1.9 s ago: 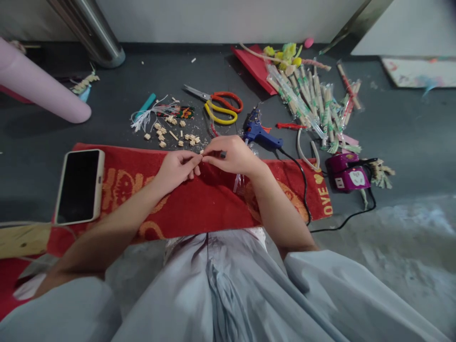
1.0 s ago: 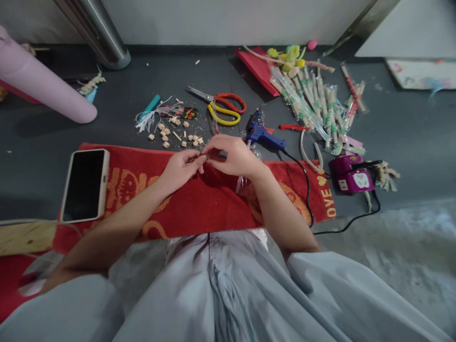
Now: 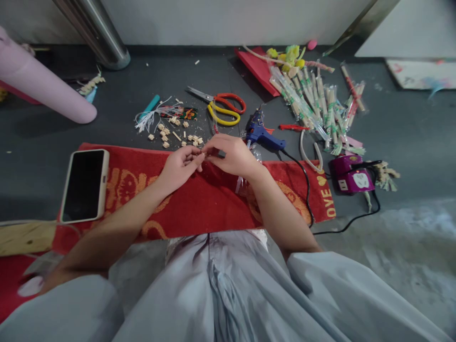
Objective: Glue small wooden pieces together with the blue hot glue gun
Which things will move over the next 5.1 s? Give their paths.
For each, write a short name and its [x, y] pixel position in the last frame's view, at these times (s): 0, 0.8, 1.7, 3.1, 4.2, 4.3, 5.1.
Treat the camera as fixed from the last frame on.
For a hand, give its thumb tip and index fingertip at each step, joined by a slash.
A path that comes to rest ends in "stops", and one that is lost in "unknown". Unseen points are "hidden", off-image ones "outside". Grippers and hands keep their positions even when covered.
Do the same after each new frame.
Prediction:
left hand: [210, 156]/[202, 157] [208, 156]/[199, 158] [201, 155]/[199, 153] [201, 162]/[204, 160] [197, 155]/[201, 151] [198, 155]/[202, 151] [199, 153]/[207, 145]
right hand: [208, 156]/[202, 155] [202, 157]/[200, 153] [203, 150]/[205, 160] [221, 153]/[214, 155] stops

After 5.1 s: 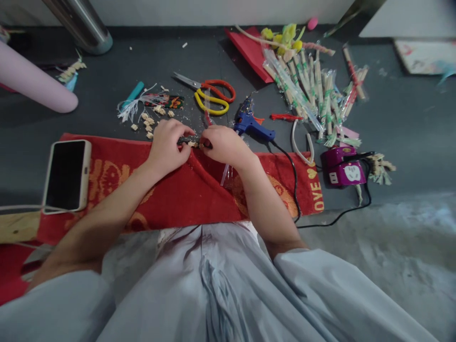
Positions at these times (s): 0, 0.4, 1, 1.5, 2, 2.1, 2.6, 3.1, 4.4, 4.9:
left hand: [184, 145]/[193, 137] [190, 148]/[193, 142] [194, 147]/[194, 144] stops

